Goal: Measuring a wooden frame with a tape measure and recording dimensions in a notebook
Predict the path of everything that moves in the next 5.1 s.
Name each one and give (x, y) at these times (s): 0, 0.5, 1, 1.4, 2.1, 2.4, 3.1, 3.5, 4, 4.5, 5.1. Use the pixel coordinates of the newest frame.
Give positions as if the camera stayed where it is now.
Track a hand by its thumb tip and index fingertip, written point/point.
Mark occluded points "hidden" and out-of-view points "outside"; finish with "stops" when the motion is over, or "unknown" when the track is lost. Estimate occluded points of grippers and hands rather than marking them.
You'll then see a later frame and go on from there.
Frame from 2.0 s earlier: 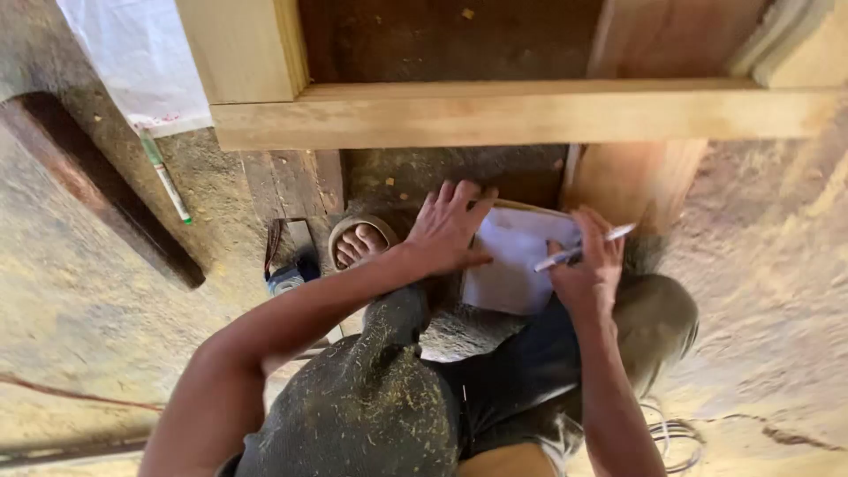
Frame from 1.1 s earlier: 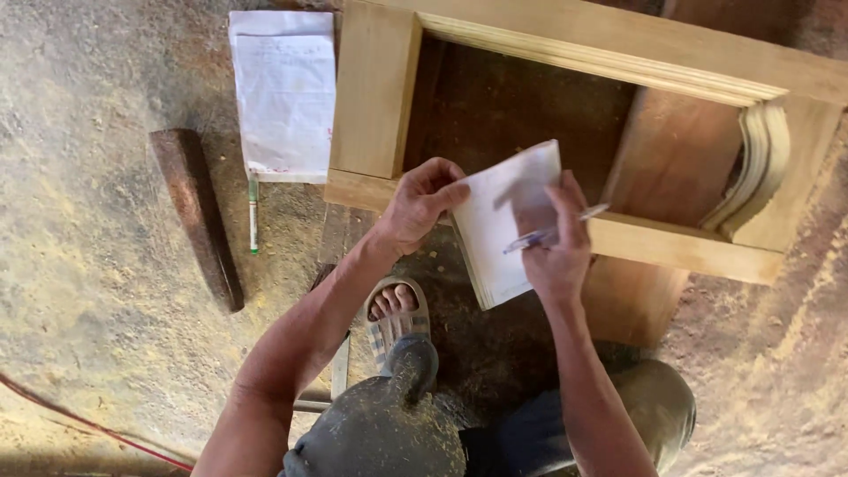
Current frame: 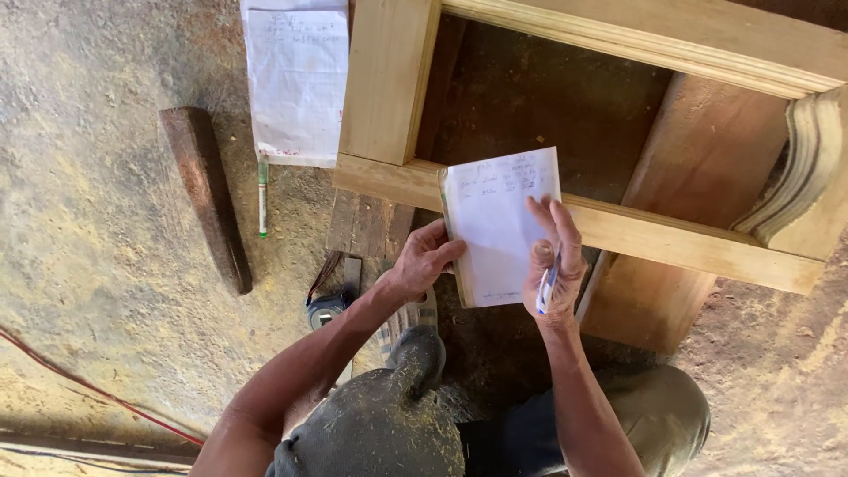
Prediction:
white and blue ballpoint pen: (550, 278) (544, 240) (513, 247) (507, 238) (499, 234) (498, 234) (513, 215) (503, 215) stops
left hand: (471, 239)/(470, 234) (490, 220)/(484, 236) (475, 223)/(468, 247) stops
right hand: (540, 246)/(552, 203) (514, 218)/(512, 198) (483, 229)/(484, 224) (477, 221)/(481, 215) (470, 218)/(475, 209) (471, 218)/(475, 208) (478, 194)/(480, 194) (472, 194)/(474, 197) stops

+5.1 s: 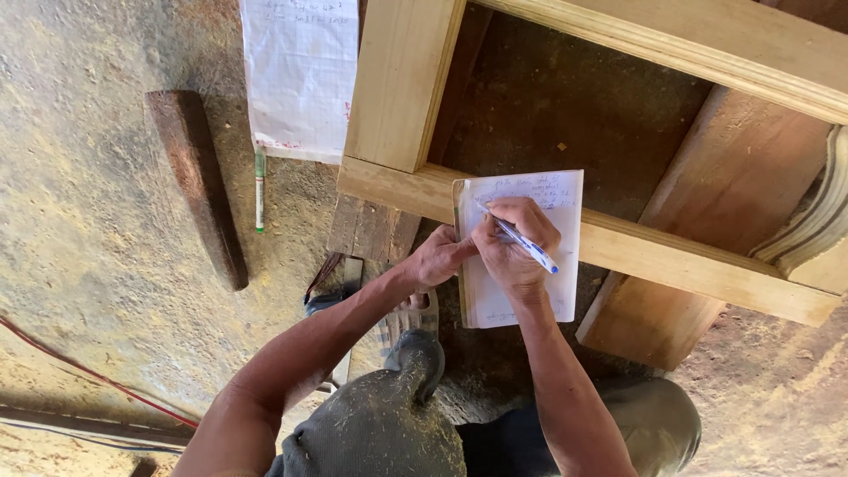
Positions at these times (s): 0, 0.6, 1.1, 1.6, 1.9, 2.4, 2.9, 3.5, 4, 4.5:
white paper notebook: (518, 248) (518, 248) (524, 237) (526, 233) (526, 233) (527, 233) (527, 234) (528, 234) (530, 251) (541, 320)
white and blue ballpoint pen: (518, 237) (523, 245) (559, 262) (530, 271) (532, 253) (527, 255) (527, 256) (538, 261) (613, 295) (625, 337)
left hand: (481, 237)/(478, 260) (479, 239)/(476, 262) (504, 249)/(489, 262) (492, 246)/(487, 257) (494, 244)/(490, 254) (489, 244)/(485, 256) (494, 244)/(489, 256) (490, 244)/(486, 255) (501, 254)/(495, 266) (508, 323)/(501, 326)
right hand: (489, 210)/(492, 215) (487, 210)/(486, 216) (518, 229)/(523, 231) (496, 239)/(498, 246) (501, 224)/(504, 228) (498, 225)/(499, 231) (498, 226)/(500, 232) (502, 226)/(503, 231) (610, 264)/(610, 242) (603, 311)/(620, 313)

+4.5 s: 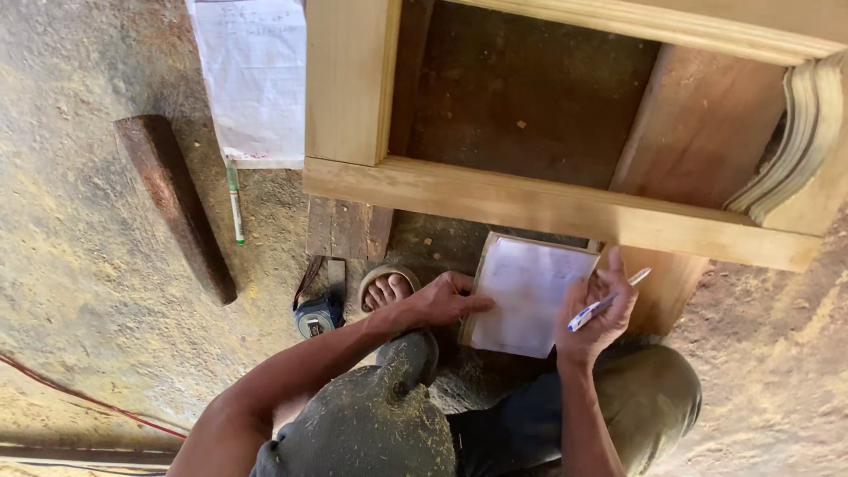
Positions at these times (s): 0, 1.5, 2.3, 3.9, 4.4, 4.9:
white paper notebook: (527, 297) (505, 290) (509, 283) stops
white and blue ballpoint pen: (607, 301) (523, 272) (474, 299) hidden hidden outside
blue and black tape measure: (317, 319) (317, 319) (313, 325) (407, 291) stops
left hand: (492, 303)/(488, 307) (484, 298)/(462, 298) (323, 347)/(289, 306) (394, 265)/(418, 250) stops
right hand: (583, 278)/(599, 278) (506, 248)/(508, 227) (450, 282)/(449, 267) unknown

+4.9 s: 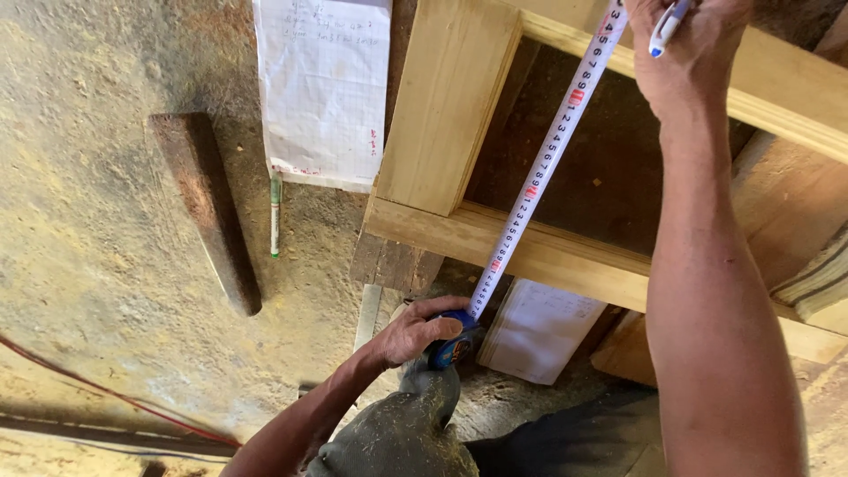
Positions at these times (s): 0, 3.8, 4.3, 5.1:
white and blue ballpoint pen: (672, 21) (847, 309) (653, 390) (595, 358)
blue and black tape measure: (450, 341) (353, 170) (427, 303) (455, 359)
left hand: (454, 326)/(474, 307) (380, 157)/(378, 156) (440, 303)/(445, 306) (489, 316)/(480, 298)
right hand: outside/(670, 12) outside (686, 401)/(685, 410) (578, 334)/(588, 339)

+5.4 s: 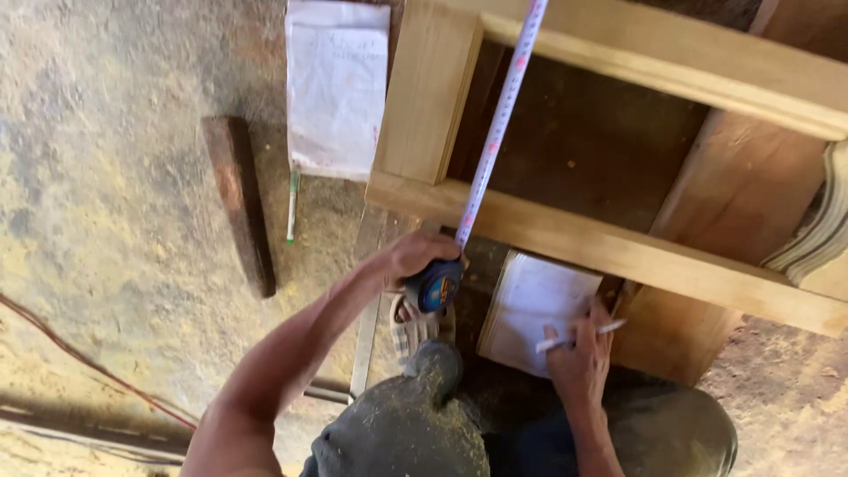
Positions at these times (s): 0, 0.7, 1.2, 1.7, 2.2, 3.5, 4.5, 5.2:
white paper notebook: (537, 314) (536, 312) (589, 351) (551, 228) (533, 231) (520, 223) (539, 270) (529, 242)
white and blue ballpoint pen: (578, 337) (585, 312) (662, 392) (618, 226) (577, 260) (557, 241) (599, 310) (587, 318)
blue and black tape measure: (436, 284) (435, 292) (423, 290) (340, 309) stops
left hand: (454, 252)/(460, 265) (462, 256)/(466, 256) (440, 260)/(441, 279) (436, 264)/(425, 232) (494, 262)/(488, 236) (437, 194)/(424, 191) (531, 278)/(528, 290) (470, 256)/(463, 263)
right hand: (547, 331)/(569, 336) (550, 310)/(579, 312) (648, 346)/(665, 333) (589, 216)/(605, 227) (563, 223)/(567, 206) (540, 206)/(535, 195) (601, 256)/(579, 235) (559, 300)/(602, 267)

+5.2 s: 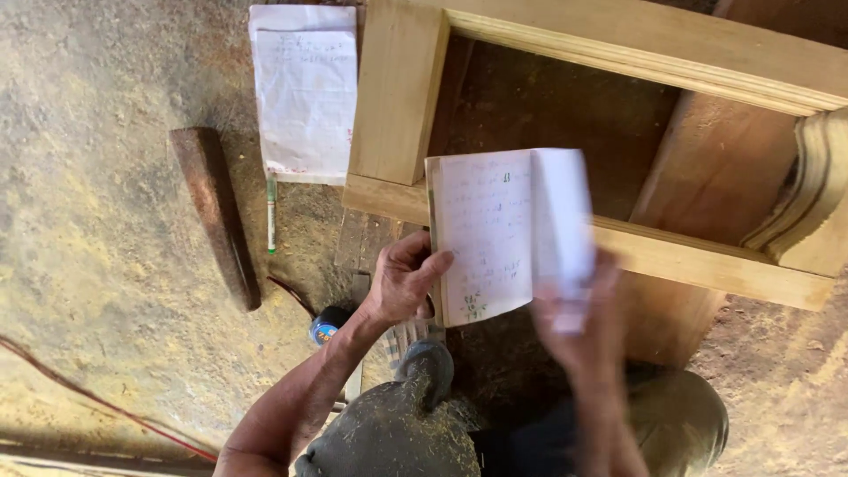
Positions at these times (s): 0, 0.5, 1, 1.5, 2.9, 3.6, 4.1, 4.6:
white paper notebook: (510, 236) (525, 219) stops
white and blue ballpoint pen: (572, 307) (511, 289) (458, 265) (460, 268) (490, 278) (498, 291) (503, 295) (510, 294)
left hand: (452, 254)/(445, 262) (439, 250)/(441, 251) (453, 242)/(451, 245) (455, 239)/(454, 242) (445, 239)/(443, 247) (444, 239)/(445, 246) (440, 239)/(442, 250) (439, 235)/(443, 239)
right hand: (544, 292)/(583, 255) (487, 264)/(494, 242) (453, 252)/(448, 253) (453, 259)/(449, 258) (468, 266)/(478, 265) (457, 305)/(482, 280) (470, 315)/(489, 284) (473, 317)/(495, 284)

